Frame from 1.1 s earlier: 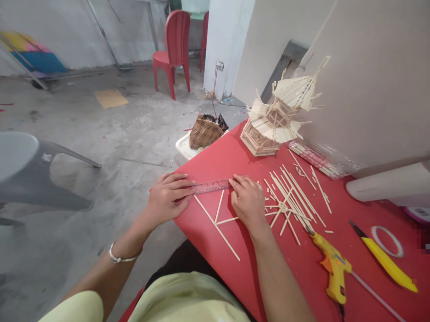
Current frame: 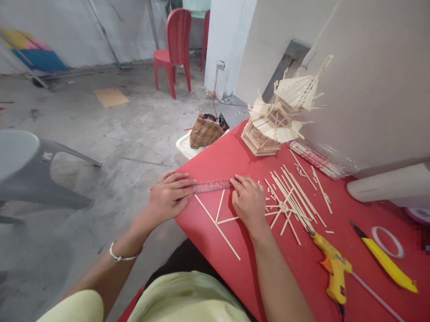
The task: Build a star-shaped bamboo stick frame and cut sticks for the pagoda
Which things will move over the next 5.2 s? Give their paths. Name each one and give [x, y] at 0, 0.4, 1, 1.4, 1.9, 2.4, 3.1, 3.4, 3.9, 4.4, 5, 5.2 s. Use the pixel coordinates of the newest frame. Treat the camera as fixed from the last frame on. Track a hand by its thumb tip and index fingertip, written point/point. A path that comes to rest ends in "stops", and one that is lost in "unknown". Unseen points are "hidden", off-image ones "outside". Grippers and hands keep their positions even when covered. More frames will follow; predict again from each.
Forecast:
clear plastic ruler: [213, 186] [213, 186] [213, 186] [213, 187] [213, 187] [213, 186] [216, 185] [223, 182] stops
left hand: [190, 193]/[199, 192] [189, 193]/[199, 192] [190, 193]/[200, 192] [189, 193]/[199, 191] [189, 194]/[200, 191] [189, 193]/[200, 190] [187, 193]/[199, 188] [185, 190]/[192, 187] [203, 217]/[206, 217] [213, 222]/[211, 222] [212, 225]/[204, 235] [222, 234]/[209, 243]
right hand: [238, 189]/[230, 180] [238, 189]/[230, 180] [239, 189]/[231, 180] [239, 189]/[231, 180] [239, 189]/[231, 180] [240, 189]/[232, 180] [241, 190]/[234, 178] [229, 214]/[226, 215] [230, 220]/[229, 223] [230, 246]/[234, 252] [232, 242]/[235, 248] [236, 241]/[236, 248]

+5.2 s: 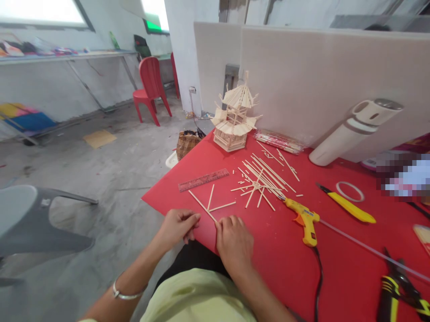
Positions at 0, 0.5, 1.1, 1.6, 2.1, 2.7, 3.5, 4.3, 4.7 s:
K-shaped bamboo stick frame: [208, 210] [209, 205] [212, 224] [217, 221] stops
left hand: [204, 215]/[197, 227] [214, 208]/[213, 219] [206, 210]/[208, 212] [214, 210]/[215, 219] stops
right hand: [221, 222]/[222, 228] [221, 220]/[222, 227] [228, 227]/[232, 232] [224, 225]/[222, 225] [226, 224]/[222, 225] [229, 225]/[222, 225] [227, 224]/[221, 225] [263, 214]/[262, 208] [319, 226]/[326, 228]

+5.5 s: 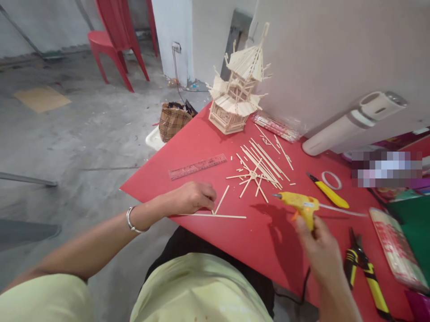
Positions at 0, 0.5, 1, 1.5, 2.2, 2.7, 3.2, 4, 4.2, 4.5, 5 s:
yellow hot glue gun: [303, 206] [247, 212] [245, 213] [245, 214] [246, 214] [240, 214] [244, 218] [303, 207] stops
left hand: [214, 206]/[215, 214] [214, 208]/[215, 215] [213, 205]/[215, 214] [214, 205]/[215, 215] [215, 205]/[215, 215] [214, 206]/[215, 215] [213, 204]/[216, 216] [214, 203]/[215, 215] [214, 204]/[215, 215] [215, 206]/[215, 215] [186, 184]/[191, 180]
right hand: [295, 218]/[297, 223] [246, 222]/[257, 214] [250, 223]/[256, 214] [252, 224]/[257, 215] [252, 224]/[257, 215] [248, 222]/[252, 214] [251, 226]/[256, 221] [298, 212]/[308, 216] [288, 216]/[294, 208] [217, 221]/[213, 214] [221, 217]/[220, 207]

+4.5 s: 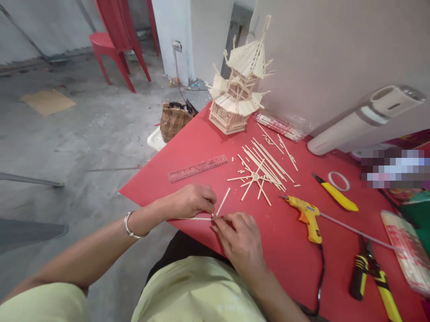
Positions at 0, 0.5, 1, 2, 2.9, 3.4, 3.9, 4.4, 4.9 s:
clear plastic ruler: [198, 169] [196, 169] [187, 183] [192, 178] [191, 182] [197, 179] stops
left hand: [214, 210]/[215, 219] [184, 187]/[190, 183] [178, 216]/[177, 196] [172, 208]/[177, 192] [179, 215]/[176, 197] [190, 211]/[184, 190] [188, 206]/[182, 187] stops
right hand: [217, 226]/[213, 218] [221, 222]/[219, 211] [210, 170]/[205, 166] [241, 176]/[235, 171] [200, 189]/[199, 175] [207, 183]/[208, 171] [220, 177]/[211, 172] stops

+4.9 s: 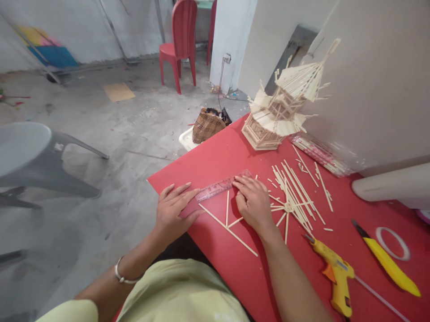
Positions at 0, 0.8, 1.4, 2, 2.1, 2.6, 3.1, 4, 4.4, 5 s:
left hand: [201, 207]/[200, 192] [202, 207]/[201, 193] [201, 207]/[199, 193] [201, 207]/[201, 192] [201, 207]/[201, 192] [201, 206]/[201, 192] [201, 207]/[203, 200] [218, 222]/[233, 223] [219, 221]/[229, 224] [218, 224]/[226, 227]
right hand: [242, 191]/[231, 184] [238, 190]/[231, 184] [238, 191]/[231, 184] [238, 190]/[231, 184] [238, 190]/[231, 184] [236, 189]/[231, 184] [230, 191]/[232, 183] stops

